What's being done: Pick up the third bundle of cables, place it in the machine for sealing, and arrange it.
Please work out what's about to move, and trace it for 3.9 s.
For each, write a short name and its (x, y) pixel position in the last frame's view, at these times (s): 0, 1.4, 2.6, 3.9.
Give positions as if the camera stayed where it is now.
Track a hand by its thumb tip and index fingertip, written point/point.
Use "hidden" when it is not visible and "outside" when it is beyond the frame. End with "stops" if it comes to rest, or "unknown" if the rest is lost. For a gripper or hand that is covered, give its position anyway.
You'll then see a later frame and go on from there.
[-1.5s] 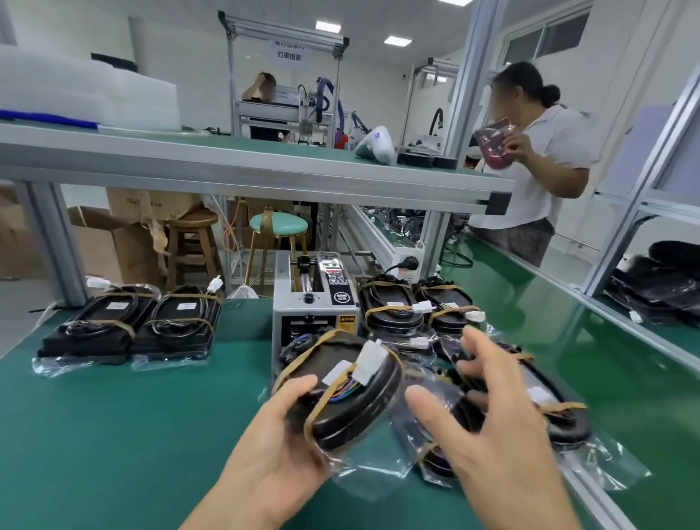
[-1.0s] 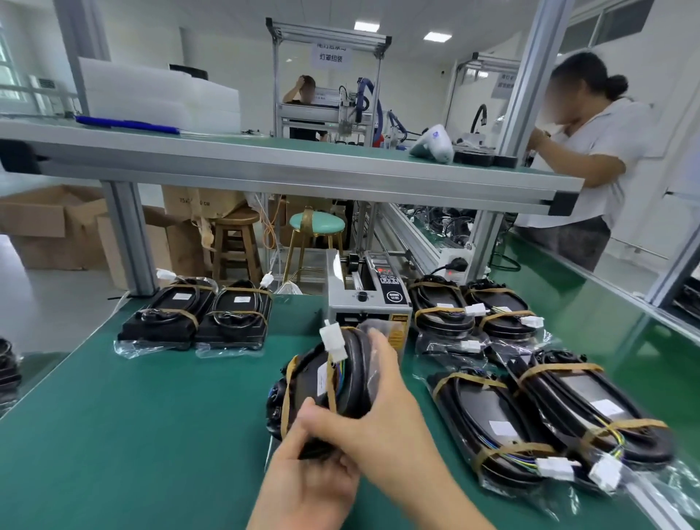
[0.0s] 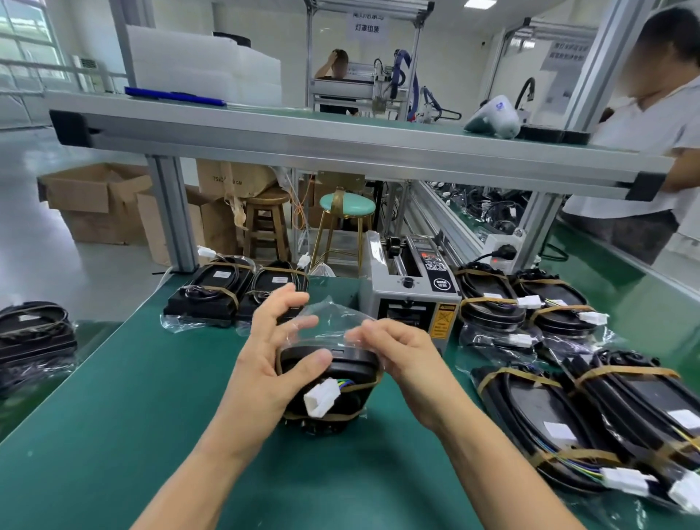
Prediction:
black lamp with bundled cable in clear plastic: (327, 385) (329, 367) (337, 379) (345, 390)
left hand: (331, 360)/(324, 307) (351, 394)/(336, 341) (372, 397)/(341, 346) (374, 414)/(347, 355)
right hand: (350, 335)/(347, 341) (414, 314)/(409, 322) (362, 361)/(363, 369) (374, 359)/(380, 343)

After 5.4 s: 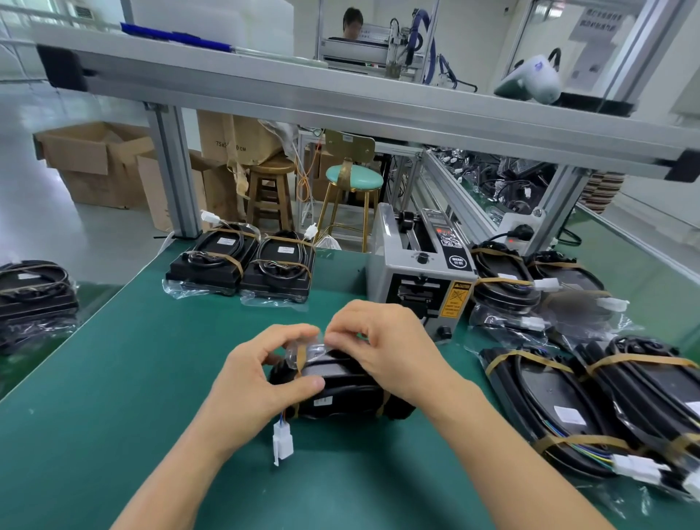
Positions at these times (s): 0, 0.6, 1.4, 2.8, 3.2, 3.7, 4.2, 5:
black lamp with bundled cable in clear plastic: (341, 386) (345, 383) (321, 362) (313, 368) (314, 367) (318, 368) (324, 369) (299, 378)
left hand: (321, 384)/(321, 333) (322, 381)/(319, 334) (292, 398)/(296, 342) (315, 402)/(303, 355) (316, 400)/(302, 356) (316, 405)/(303, 358) (316, 409)/(304, 361) (293, 405)/(284, 352)
right hand: (325, 333)/(325, 337) (330, 349)/(333, 349) (414, 301)/(410, 314) (310, 366)/(309, 375) (306, 369)/(305, 373) (308, 368)/(308, 374) (317, 364)/(344, 325) (367, 333)/(361, 330)

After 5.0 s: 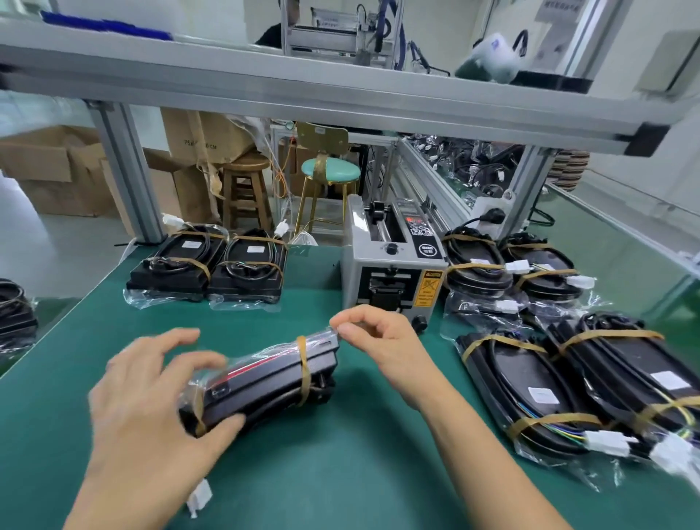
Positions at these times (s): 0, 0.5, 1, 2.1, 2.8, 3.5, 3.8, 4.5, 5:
black lamp with bundled cable in clear plastic: (264, 384) (285, 373) (284, 377) (267, 391) (266, 395) (266, 396) (266, 397) (267, 396) (276, 387)
left hand: (254, 413)/(244, 358) (325, 383)/(347, 315) (331, 386)/(331, 323) (324, 392)/(326, 334) (319, 397)/(327, 356) (322, 393)/(338, 352) (322, 395)/(325, 349) (322, 403)/(338, 367) (316, 392)/(321, 358)
right hand: (336, 330)/(328, 328) (301, 331)/(304, 332) (398, 284)/(396, 284) (341, 346)/(340, 365) (335, 345)/(331, 356) (338, 348)/(335, 362) (340, 344)/(338, 358) (336, 348)/(335, 363) (330, 340)/(334, 332)

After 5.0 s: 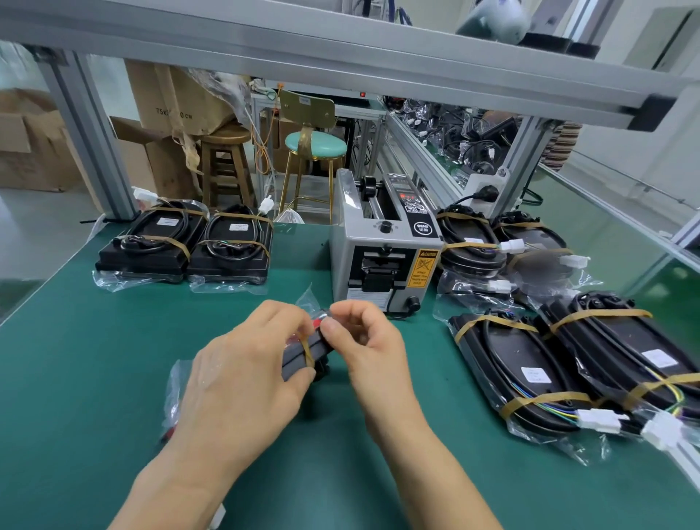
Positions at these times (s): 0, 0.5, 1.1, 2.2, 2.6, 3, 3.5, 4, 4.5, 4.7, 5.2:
black lamp with bundled cable in clear plastic: (266, 375) (258, 369) (299, 332) (304, 314) (296, 306) (302, 307) (303, 314) (305, 313) (305, 316) (309, 315) (301, 318)
left hand: (309, 379)/(314, 344) (291, 371)/(292, 287) (259, 383)/(251, 253) (318, 366)/(309, 297) (322, 356)/(300, 288) (334, 347)/(304, 283) (339, 349)/(308, 286) (332, 347)/(311, 289) (340, 352)/(314, 289) (339, 355)/(312, 292) (330, 358)/(307, 295)
right hand: (323, 324)/(327, 316) (340, 345)/(358, 285) (326, 347)/(329, 290) (386, 260)/(390, 266) (376, 256)/(377, 254) (319, 288)/(319, 301) (311, 294)/(309, 306) (314, 302)/(312, 318) (316, 306)/(314, 314) (328, 299)/(339, 271) (293, 304)/(330, 258)

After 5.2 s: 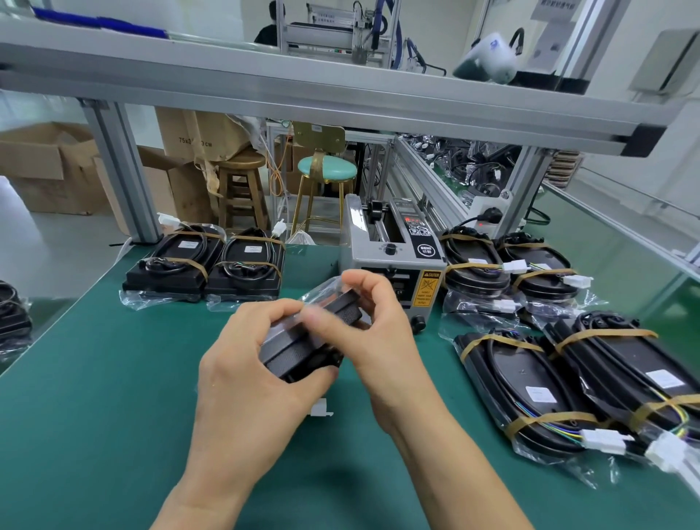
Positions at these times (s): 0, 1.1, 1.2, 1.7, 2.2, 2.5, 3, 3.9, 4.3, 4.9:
black lamp with bundled cable in clear plastic: (308, 335) (314, 370) (313, 371) (311, 365) (301, 360) (302, 363) (292, 369) (292, 373) (293, 375) (297, 377)
left hand: (335, 373)/(314, 314) (270, 357)/(278, 333) (257, 345)/(267, 331) (294, 412)/(280, 341) (282, 416)/(258, 362) (291, 418)/(268, 366) (301, 413)/(275, 373) (306, 408)/(275, 374) (305, 410)/(276, 376) (306, 414)/(280, 379)
right hand: (302, 322)/(336, 280) (345, 388)/(320, 340) (346, 386)/(320, 340) (349, 375)/(315, 326) (400, 290)/(392, 299) (390, 281)/(394, 286) (311, 340)/(312, 347) (275, 381)/(274, 385) (276, 385)/(274, 389) (283, 379)/(309, 330)

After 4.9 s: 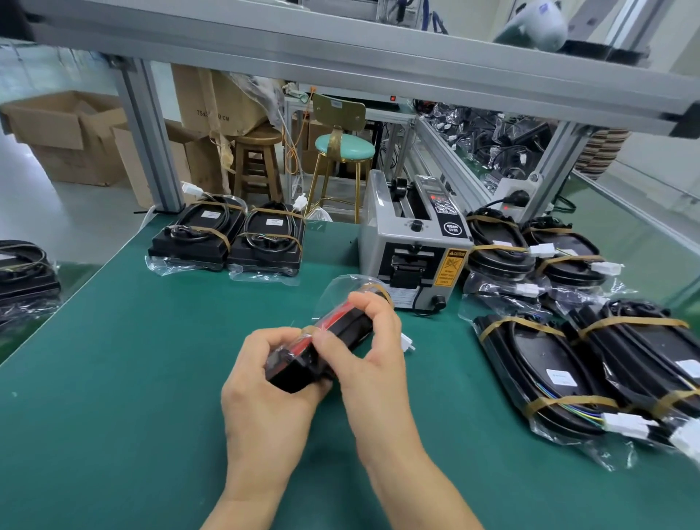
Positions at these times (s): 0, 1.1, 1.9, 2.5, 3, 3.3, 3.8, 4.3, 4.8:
black lamp with bundled cable in clear plastic: (325, 343) (324, 333) (323, 334) (314, 340) stops
left hand: (331, 380)/(309, 344) (333, 354)/(325, 288) (351, 322)/(344, 287) (351, 355)/(340, 325) (350, 357)/(338, 325) (352, 360)/(345, 328) (351, 359)/(346, 334) (350, 361)/(337, 333) (351, 368)/(350, 340)
right hand: (312, 344)/(338, 299) (361, 308)/(351, 297) (417, 258)/(419, 260) (359, 319)/(356, 328) (354, 318)/(350, 327) (351, 321)/(348, 334) (358, 317)/(356, 329) (353, 317)/(354, 335) (364, 321)/(386, 297)

